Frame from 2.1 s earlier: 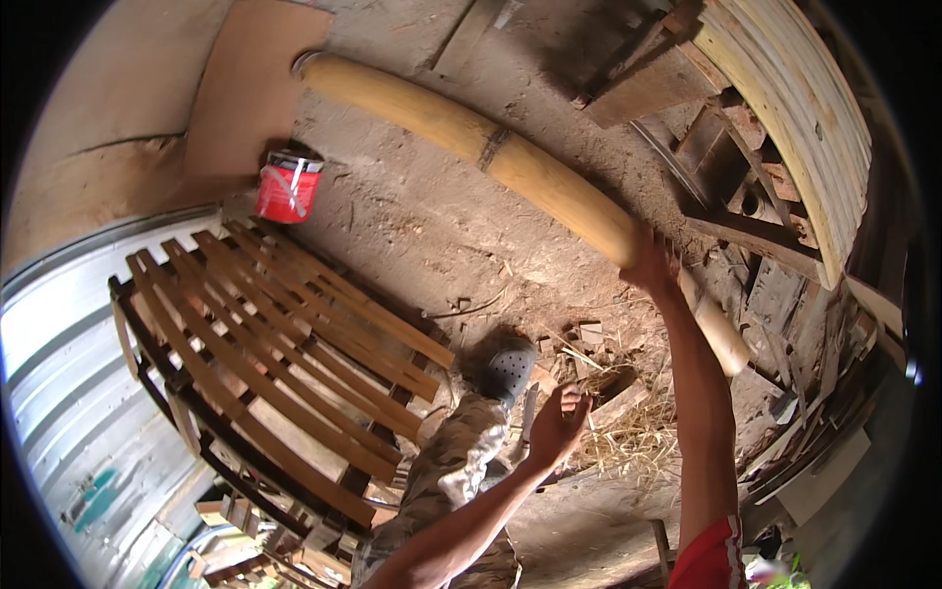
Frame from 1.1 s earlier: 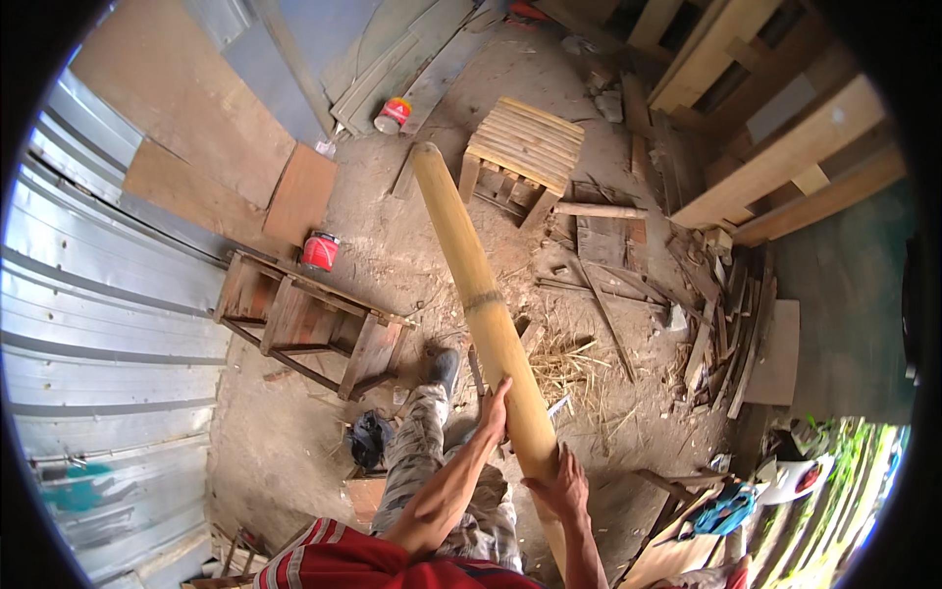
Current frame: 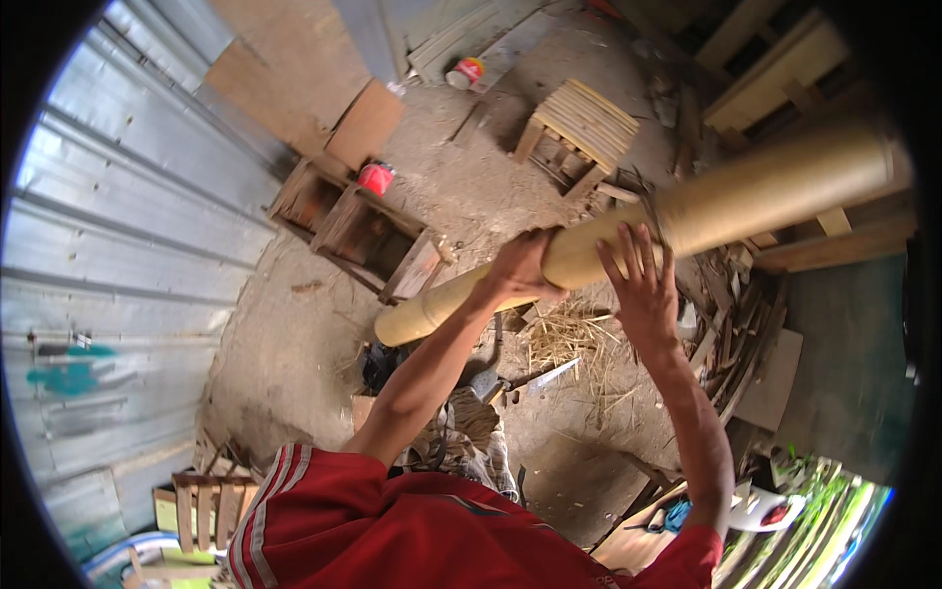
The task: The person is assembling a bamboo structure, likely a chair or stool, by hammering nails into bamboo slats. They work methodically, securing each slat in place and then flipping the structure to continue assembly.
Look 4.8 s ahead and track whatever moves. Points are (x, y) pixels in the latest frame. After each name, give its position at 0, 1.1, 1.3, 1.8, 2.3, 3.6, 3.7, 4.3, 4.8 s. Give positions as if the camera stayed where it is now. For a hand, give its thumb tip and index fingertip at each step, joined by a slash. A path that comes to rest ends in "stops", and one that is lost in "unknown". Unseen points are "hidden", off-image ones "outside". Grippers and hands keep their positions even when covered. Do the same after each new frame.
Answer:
thick bamboo pole: (589, 253) (478, 375) (488, 382) (493, 400) (446, 360) (385, 249) (399, 253) (409, 259) (405, 251)
left hand: (559, 292)/(559, 231) (426, 377)/(409, 354) (374, 372)/(359, 362) (365, 366)/(354, 358) (318, 270)/(302, 273) (276, 170)/(273, 172) (278, 167)/(276, 173) (275, 160)/(273, 162) (282, 156)/(282, 162)
right hand: (610, 305)/(601, 240) (501, 428)/(513, 388) (518, 438)/(529, 397) (522, 449)/(535, 406) (496, 420)/(507, 374) (424, 301)/(435, 260) (425, 301)/(439, 258) (422, 288)/(444, 251) (425, 288)/(445, 250)

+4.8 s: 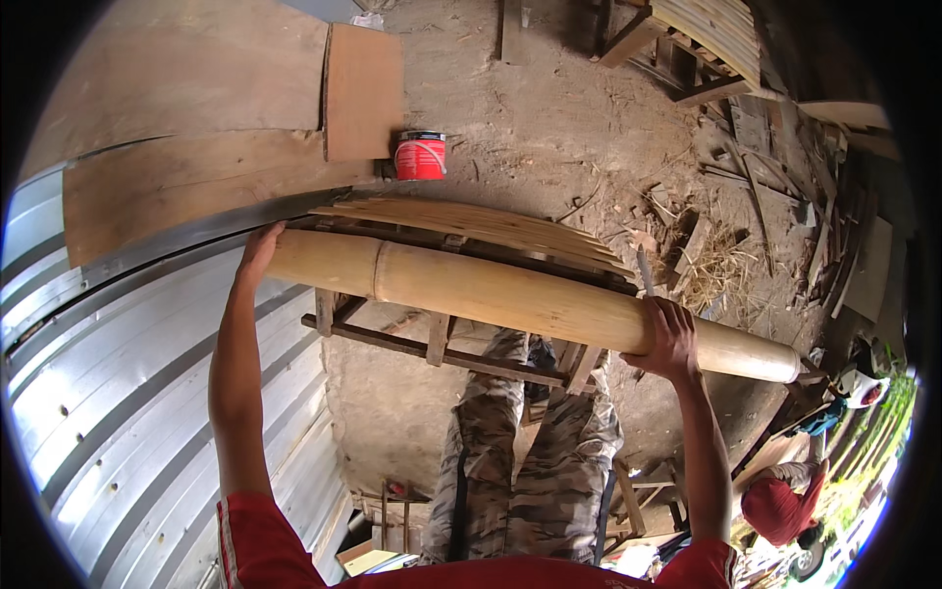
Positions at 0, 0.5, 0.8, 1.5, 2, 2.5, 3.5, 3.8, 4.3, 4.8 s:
thick bamboo pole: (589, 315) (592, 319) (591, 318) (602, 318) (599, 318) (609, 318) (595, 313) (620, 320) (591, 310) (586, 319)
hand saw: (706, 314) (706, 314) (706, 314) (706, 314) (706, 314) (706, 314) (706, 314) (706, 314) (706, 314) (686, 315)
left hand: (279, 219)/(284, 220) (297, 219)/(292, 222) (291, 214)/(285, 219) (551, 350)/(568, 277) (523, 336)/(548, 269) (532, 336)/(555, 268) (563, 345)/(571, 270) (604, 351)/(620, 285) (604, 324)/(596, 269) (612, 316)/(591, 267)
right hand: (629, 353)/(646, 297) (627, 355)/(647, 299) (623, 355)/(644, 300) (613, 353)/(634, 296) (604, 353)/(624, 292) (642, 352)/(685, 302) (630, 355)/(650, 297) (617, 342)/(641, 292) (628, 380)/(634, 371) (651, 333)/(655, 323)

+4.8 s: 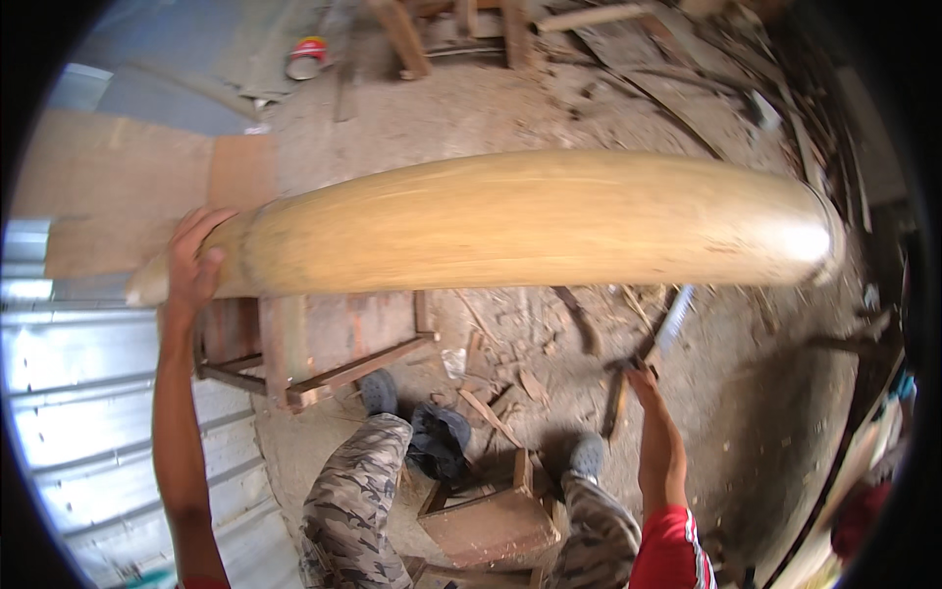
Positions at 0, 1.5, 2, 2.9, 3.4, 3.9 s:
thick bamboo pole: (221, 259) (291, 275) (296, 277) (298, 274) (304, 274) (319, 275)
hand saw: (668, 327) (87, 241) (98, 234) (134, 267) (150, 305) (157, 325)
left hand: (227, 239)/(234, 202) (293, 327)/(320, 232) (302, 325)/(327, 237) (309, 248)/(324, 227) (310, 255)/(317, 233) (323, 248)/(332, 236)
right hand: (627, 372)/(636, 359) (117, 437)/(126, 391) (98, 424)/(109, 337) (148, 444)/(173, 402) (183, 470)/(201, 436) (181, 469)/(194, 438)

